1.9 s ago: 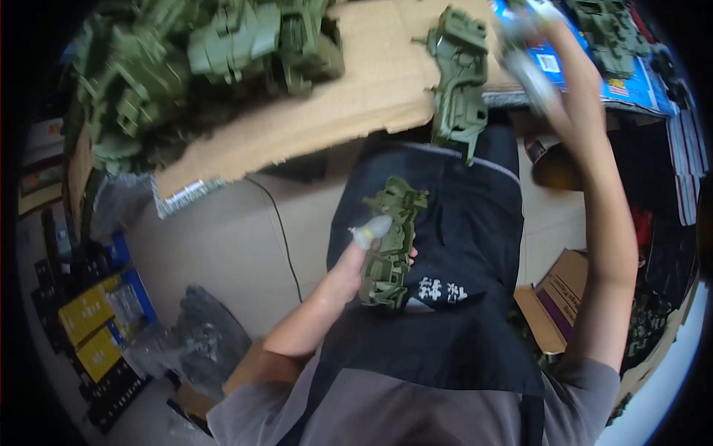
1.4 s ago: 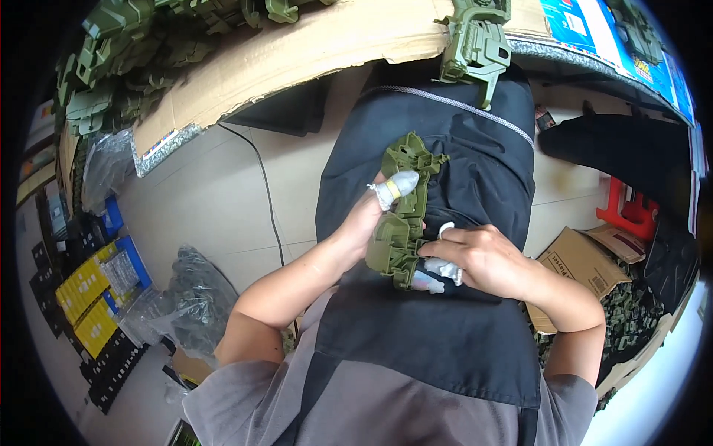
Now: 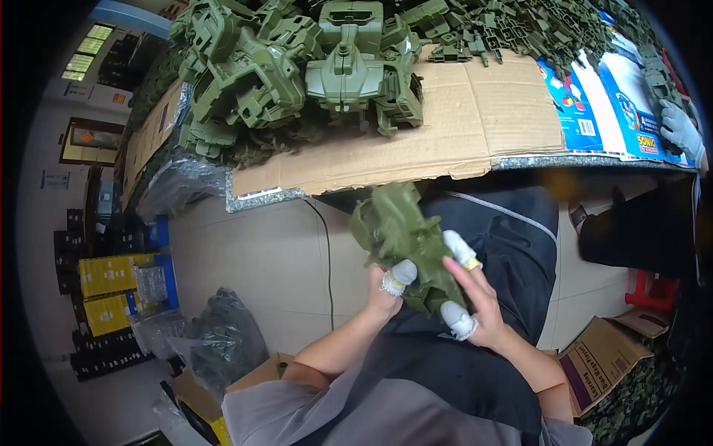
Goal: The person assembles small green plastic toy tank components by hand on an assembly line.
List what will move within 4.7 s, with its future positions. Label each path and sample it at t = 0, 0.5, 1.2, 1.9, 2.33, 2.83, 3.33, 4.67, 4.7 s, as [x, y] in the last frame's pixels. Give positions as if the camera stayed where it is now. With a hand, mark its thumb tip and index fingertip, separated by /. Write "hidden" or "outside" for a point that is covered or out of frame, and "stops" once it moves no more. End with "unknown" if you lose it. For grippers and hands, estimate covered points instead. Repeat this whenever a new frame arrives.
green plastic toy body half: [387, 254] [379, 252] [387, 256] [384, 259] [373, 260] [441, 281] [443, 293] [487, 274] [487, 278]
green plastic toy body half: [412, 243] [394, 243] [400, 249] [397, 253] [386, 252] [450, 282] [449, 290] [495, 268] [497, 271]
left hand: [409, 267]/[400, 234] [400, 258]/[387, 229] [411, 284]/[395, 258] [387, 286]/[382, 254] [399, 273]/[373, 239] [435, 301]/[459, 251] [424, 302]/[458, 255] [467, 293]/[481, 235] [466, 295]/[482, 240]
right hand: [446, 305]/[445, 259] [437, 301]/[453, 237] [437, 302]/[444, 241] [429, 309]/[439, 250] [437, 293]/[437, 245] [477, 300]/[464, 258] [474, 302]/[460, 269] [504, 276]/[519, 208] [503, 280]/[514, 213]

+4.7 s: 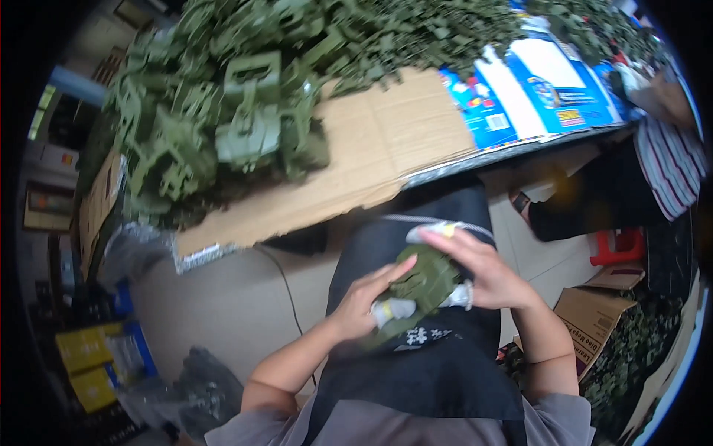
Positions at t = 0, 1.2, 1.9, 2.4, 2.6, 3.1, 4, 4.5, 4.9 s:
green plastic toy body half: [414, 292] [562, 58] stops
green plastic toy body half: [427, 282] [572, 57] stops
green plastic toy body half: hidden [143, 110] [356, 336] [358, 208] [364, 211] [348, 269] [373, 309] [364, 294] [377, 294]
green plastic toy body half: hidden [152, 93] [375, 343] [388, 198] [400, 204] [396, 127] stops
small green plastic insert: hidden hidden hidden hidden hidden [413, 64] [403, 281] [391, 261] [382, 248]
left hand: [408, 310]/[410, 256] [171, 114]/[131, 79] [379, 274]/[406, 208] [370, 266]/[307, 216] [387, 266]/[348, 205] [331, 268]/[357, 239] [389, 310]/[398, 281] [378, 308]/[384, 262] [369, 275]/[376, 260]
right hand: [437, 288]/[427, 226] [558, 102]/[573, 75] [434, 281]/[400, 262] [402, 239]/[415, 221] [422, 244]/[441, 226] [414, 88]/[413, 70] [433, 293]/[412, 282] [425, 255]/[402, 244] [409, 70]/[408, 62]

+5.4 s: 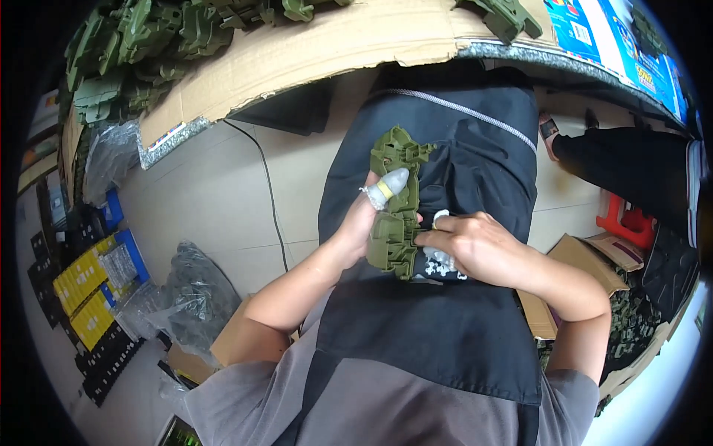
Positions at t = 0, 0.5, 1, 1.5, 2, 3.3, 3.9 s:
green plastic toy body half: [396, 203] [392, 203] [355, 180] [339, 150] [318, 168] [387, 215] [348, 205]
green plastic toy body half: [499, 16] [499, 16] [499, 16] [368, 136] [334, 151] [396, 203] [355, 192]
small green plastic insert: [421, 151] [418, 152] [370, 116] hidden hidden hidden hidden
small green plastic insert: [414, 237] [406, 232] [396, 219] hidden hidden hidden hidden
left hand: [392, 173]/[407, 179] [388, 175]/[394, 173] [344, 171]/[363, 149] [358, 164]/[327, 125] [322, 161]/[313, 132] [378, 216]/[407, 174] [358, 233]/[342, 162]
right hand: [450, 251]/[428, 244] [432, 239]/[417, 236] [463, 134]/[459, 88] [409, 210]/[425, 140] [402, 205]/[398, 140] [437, 216]/[412, 183] [384, 218]/[368, 146]

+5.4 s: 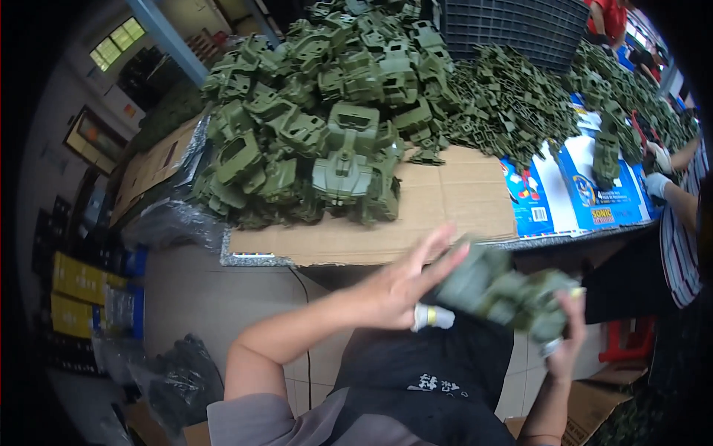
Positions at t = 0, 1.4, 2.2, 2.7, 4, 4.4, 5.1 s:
green plastic toy body half: [499, 297] [591, 177] stops
green plastic toy body half: [506, 282] [600, 173] stops
green plastic toy body half: hidden [368, 286] [385, 339] [394, 357] [405, 344] [411, 350] [384, 326]
green plastic toy body half: hidden [482, 231] [454, 209] stops
small green plastic insert: hidden hidden [451, 257] [425, 338] [429, 312] [439, 319] [401, 286]
small green plastic insert: hidden hidden hidden hidden [436, 341] [416, 373] [402, 355]
left hand: [440, 308]/[463, 232] [374, 330]/[375, 269] [391, 323]/[403, 316] [409, 351]/[420, 338] [405, 327]/[412, 319] [416, 327]/[420, 322] [383, 314]/[390, 299]
right hand: [540, 323]/[559, 288] [492, 281]/[488, 215] [465, 271]/[458, 253] [447, 353]/[433, 342] [460, 350]/[452, 335] [434, 382]/[429, 378] [461, 274]/[452, 238]

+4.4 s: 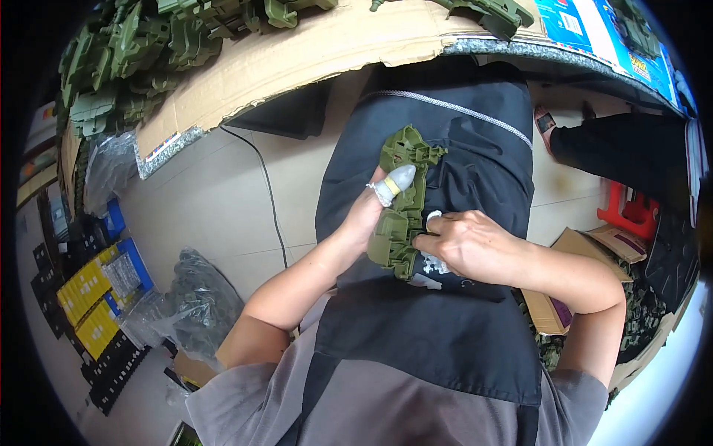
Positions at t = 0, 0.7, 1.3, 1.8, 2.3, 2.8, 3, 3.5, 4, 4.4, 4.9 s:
green plastic toy body half: [402, 203] [354, 182] [316, 155] [360, 170] [398, 217] [372, 213] [344, 207] [417, 180] [439, 232] [458, 228] hidden
green plastic toy body half: [485, 11] [485, 11] [343, 140] [365, 153] [405, 204] [372, 198] [349, 195] [426, 161] [454, 218] [469, 210] hidden
small green plastic insert: [435, 153] [369, 112] hidden hidden hidden hidden hidden hidden hidden hidden hidden
small green plastic insert: [416, 239] [390, 215] hidden hidden hidden hidden hidden hidden hidden hidden hidden
left hand: [404, 170]/[407, 159] [348, 160]/[356, 134] [355, 162]/[316, 127] [330, 186]/[226, 124] [379, 220]/[408, 177] [347, 238]/[327, 162] [359, 230]/[345, 160] [383, 211]/[357, 119] [407, 240]/[418, 159] [392, 232]/[408, 155] [310, 26]/outside
right hand: [442, 251]/[434, 245] [467, 84]/[447, 21] [389, 219]/[392, 151] [425, 200]/[417, 137] [444, 220]/[417, 184] [431, 211]/[417, 159] [359, 223]/[338, 165] [429, 185]/[417, 107] [464, 230]/[458, 164] [494, 245]/[497, 187] unknown

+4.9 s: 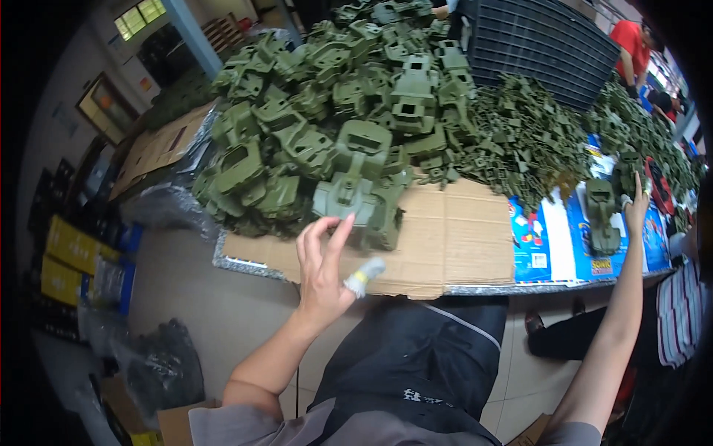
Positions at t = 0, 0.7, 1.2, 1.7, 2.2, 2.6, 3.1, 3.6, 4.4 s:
green plastic toy body half: hidden [302, 87] [412, 312] [375, 324] [368, 340] [377, 354] [384, 368] [384, 375] [381, 369]
green plastic toy body half: hidden [317, 73] [437, 303] [448, 219] [451, 238] stops
small green plastic insert: hidden hidden hidden hidden [515, 169] [530, 221] [418, 350] [415, 360] [407, 343]
small green plastic insert: hidden hidden hidden hidden hidden hidden [518, 245] [518, 245] [526, 257]
left hand: [374, 267]/[349, 215] [315, 263]/[265, 224] [392, 347]/[395, 289] [363, 314]/[394, 327] [360, 335]/[383, 327] [374, 350]/[389, 332] [396, 371]/[406, 343] [395, 382]/[408, 357] [379, 352]/[397, 359]
right hand: [632, 195]/[640, 171] [348, 120]/[351, 70] [465, 383]/[499, 280] [466, 267]/[464, 212] [514, 183]/[515, 159] [519, 248]/[532, 216] [441, 375]/[427, 353] [429, 377]/[425, 366] [537, 269]/[534, 256]

